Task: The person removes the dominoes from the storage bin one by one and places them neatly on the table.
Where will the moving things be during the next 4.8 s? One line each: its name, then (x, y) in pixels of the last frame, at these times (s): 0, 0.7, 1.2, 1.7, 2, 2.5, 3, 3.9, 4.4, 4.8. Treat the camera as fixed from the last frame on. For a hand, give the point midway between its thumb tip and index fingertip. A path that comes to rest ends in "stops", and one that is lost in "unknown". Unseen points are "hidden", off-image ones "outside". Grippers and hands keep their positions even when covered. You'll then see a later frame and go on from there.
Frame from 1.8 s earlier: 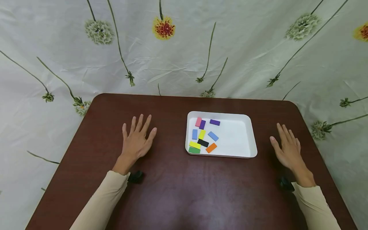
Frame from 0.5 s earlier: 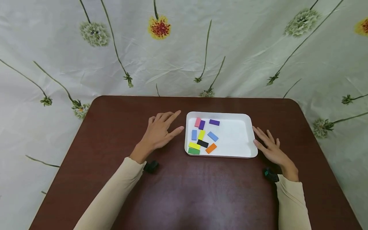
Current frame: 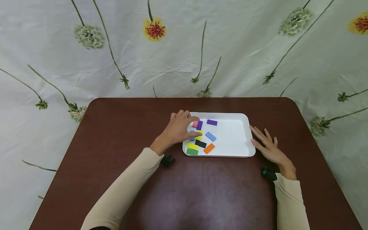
light blue domino: (211, 136) (211, 136) (211, 136) (213, 136) (208, 134) (189, 128) (165, 126) (161, 131) stops
left hand: (193, 128) (206, 135) (204, 136) (205, 136) (201, 135) (182, 128) (158, 126) (155, 130) stops

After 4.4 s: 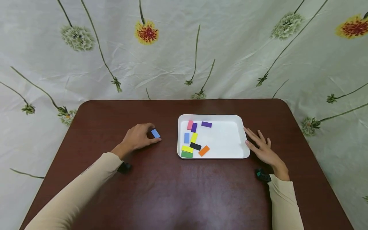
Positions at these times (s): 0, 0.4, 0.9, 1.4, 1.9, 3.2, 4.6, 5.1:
light blue domino: (155, 134) (154, 133) (145, 127) (137, 125) (137, 127) hidden (136, 127) (136, 127)
left hand: (151, 134) (149, 134) (139, 127) (132, 126) (132, 127) (158, 124) (181, 137) (181, 138)

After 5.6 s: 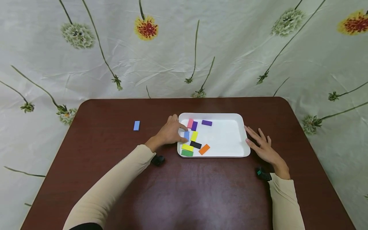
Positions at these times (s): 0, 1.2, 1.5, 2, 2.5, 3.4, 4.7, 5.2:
light blue domino: (187, 136) (172, 121) (162, 119) (142, 119) (127, 121) (128, 125) hidden (128, 124)
left hand: (181, 136) (166, 123) (156, 121) (136, 120) (121, 123) (122, 125) (158, 123) (175, 129)

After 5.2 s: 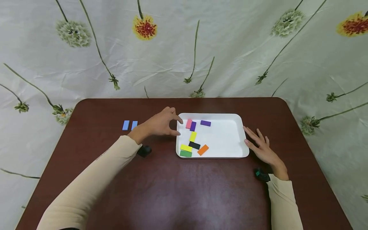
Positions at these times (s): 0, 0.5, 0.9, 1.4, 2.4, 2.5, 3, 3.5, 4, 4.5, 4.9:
yellow domino: (193, 137) (193, 137) (193, 137) (193, 137) (192, 133) (191, 132) (183, 125) (168, 121) (153, 123) (146, 124) (146, 125)
left hand: (174, 130) (184, 135) (187, 137) (187, 137) (185, 134) (184, 132) (176, 126) (161, 123) (146, 124) (139, 124) (139, 125)

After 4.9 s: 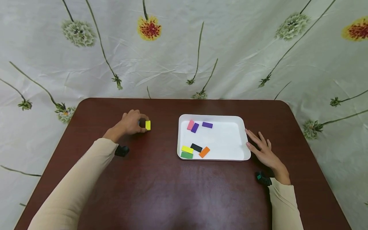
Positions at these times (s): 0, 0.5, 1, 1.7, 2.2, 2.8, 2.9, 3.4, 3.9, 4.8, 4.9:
left hand: (141, 125) (139, 126) (138, 126) (145, 122) (162, 120) (181, 125) (182, 125) (189, 126) stops

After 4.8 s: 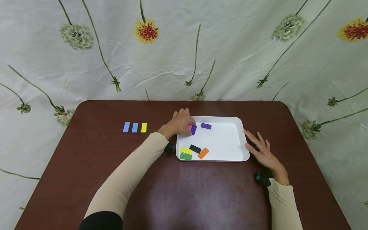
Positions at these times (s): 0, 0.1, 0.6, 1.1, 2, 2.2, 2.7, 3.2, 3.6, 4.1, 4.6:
purple domino: (193, 130) (193, 130) (190, 124) (180, 120) (157, 123) (155, 124) stops
left hand: (187, 130) (187, 130) (183, 125) (173, 121) (150, 123) (148, 124) (148, 126) (150, 125) (162, 120) (175, 124) (181, 126)

